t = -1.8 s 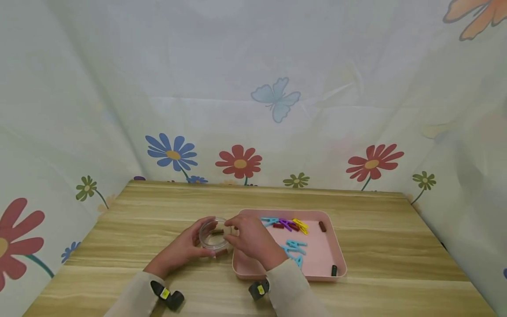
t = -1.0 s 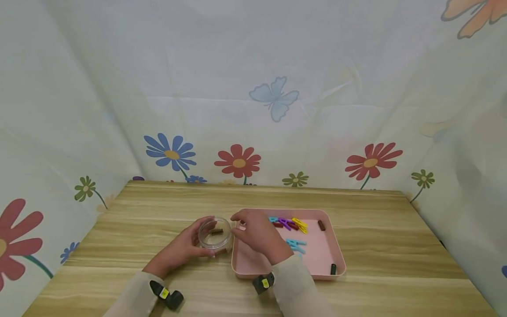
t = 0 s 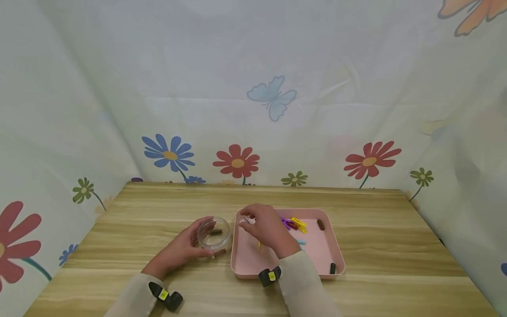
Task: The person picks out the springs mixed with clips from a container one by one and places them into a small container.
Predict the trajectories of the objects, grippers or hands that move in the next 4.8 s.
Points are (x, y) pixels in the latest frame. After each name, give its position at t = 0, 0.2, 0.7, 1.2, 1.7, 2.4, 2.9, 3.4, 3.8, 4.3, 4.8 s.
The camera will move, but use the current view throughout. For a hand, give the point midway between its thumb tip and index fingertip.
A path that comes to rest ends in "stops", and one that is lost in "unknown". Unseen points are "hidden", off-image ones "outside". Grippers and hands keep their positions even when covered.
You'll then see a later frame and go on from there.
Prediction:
right hand: (235, 218) (237, 217) (246, 213) (251, 211) (255, 211) (259, 212) (262, 214) (264, 218) (265, 220) (267, 221) (268, 224)

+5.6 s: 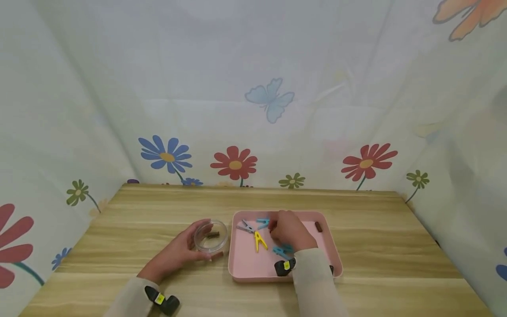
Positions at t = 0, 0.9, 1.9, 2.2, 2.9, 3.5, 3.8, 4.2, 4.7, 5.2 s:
reddish-brown coil spring: (272, 225) (271, 221) (269, 219) (266, 219) (258, 222) (254, 224) (251, 224) (249, 224) (244, 223) (239, 224)
right hand: (266, 230) (262, 226) (258, 223) (256, 223) (249, 225) (244, 227) (241, 227) (238, 226) (234, 225) (229, 224)

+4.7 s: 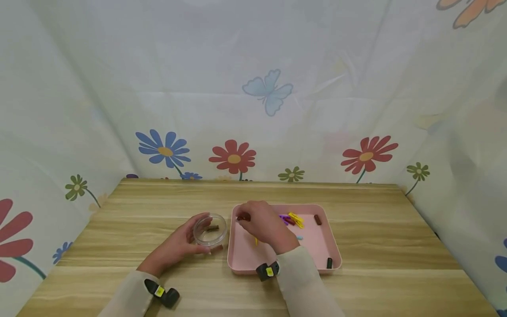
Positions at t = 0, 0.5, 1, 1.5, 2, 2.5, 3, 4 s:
reddish-brown coil spring: (242, 217) (237, 219) (229, 220) (221, 225) (213, 228) (212, 233) stops
right hand: (232, 219) (228, 218) (220, 220) (212, 226) (206, 228) (204, 231) stops

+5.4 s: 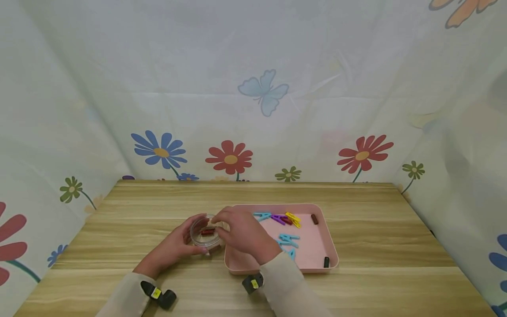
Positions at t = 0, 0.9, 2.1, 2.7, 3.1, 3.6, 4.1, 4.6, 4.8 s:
right hand: (209, 226) (218, 219) (229, 213) (238, 208) (242, 206) (244, 205) (251, 204) (258, 202) (260, 203)

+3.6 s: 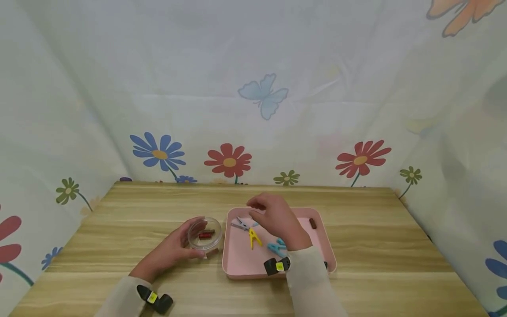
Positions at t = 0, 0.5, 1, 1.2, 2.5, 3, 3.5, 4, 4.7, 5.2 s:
right hand: (243, 208) (249, 207) (256, 206) (259, 206) (266, 210) (270, 210) (272, 212) (273, 215) (275, 219) (275, 220)

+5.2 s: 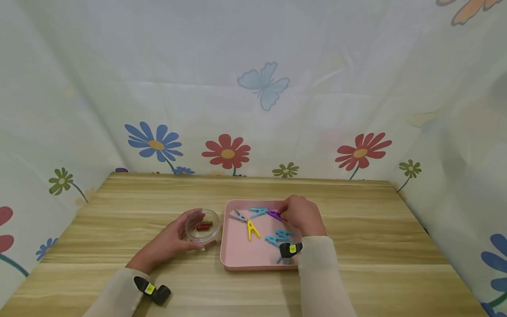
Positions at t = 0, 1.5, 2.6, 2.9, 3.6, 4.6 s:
reddish-brown coil spring: hidden hidden (278, 213) (275, 209) (269, 209) (260, 210)
right hand: (274, 214) (279, 220) (269, 213) (265, 213) (259, 212) (250, 213)

